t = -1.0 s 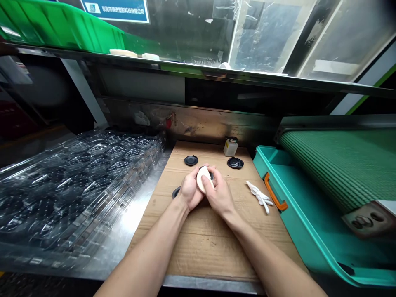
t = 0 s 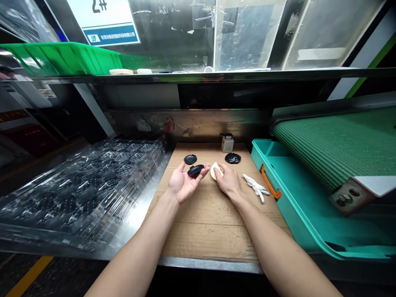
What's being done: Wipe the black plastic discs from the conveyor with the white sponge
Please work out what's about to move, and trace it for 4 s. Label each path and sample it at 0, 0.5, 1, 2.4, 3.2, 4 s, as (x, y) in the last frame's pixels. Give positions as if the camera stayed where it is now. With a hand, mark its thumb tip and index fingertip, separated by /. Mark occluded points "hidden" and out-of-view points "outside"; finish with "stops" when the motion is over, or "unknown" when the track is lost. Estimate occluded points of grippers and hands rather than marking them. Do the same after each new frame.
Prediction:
black plastic disc: (196, 171) (193, 172) (201, 173) (212, 190) (217, 194) (203, 179)
left hand: (187, 162)/(203, 164) (189, 167)/(200, 166) (198, 165)/(206, 162) (211, 176)/(218, 194) (215, 179)/(221, 197) (201, 169)/(208, 175)
right hand: (216, 168)/(217, 163) (216, 170)/(217, 165) (244, 174)/(243, 175) (218, 184)/(219, 192) (220, 179)/(218, 184) (223, 176)/(220, 171)

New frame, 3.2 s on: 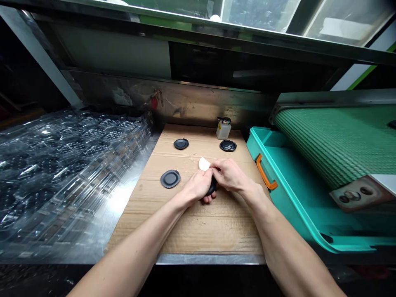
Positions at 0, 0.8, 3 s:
white sponge: (204, 164) (204, 164) (222, 168)
black plastic disc: (211, 186) (197, 169) hidden
left hand: (210, 170)/(215, 189) (195, 157)/(202, 165) (330, 117)/(318, 107)
right hand: (216, 170)/(213, 175) (219, 166)/(215, 161) (208, 174)/(207, 166)

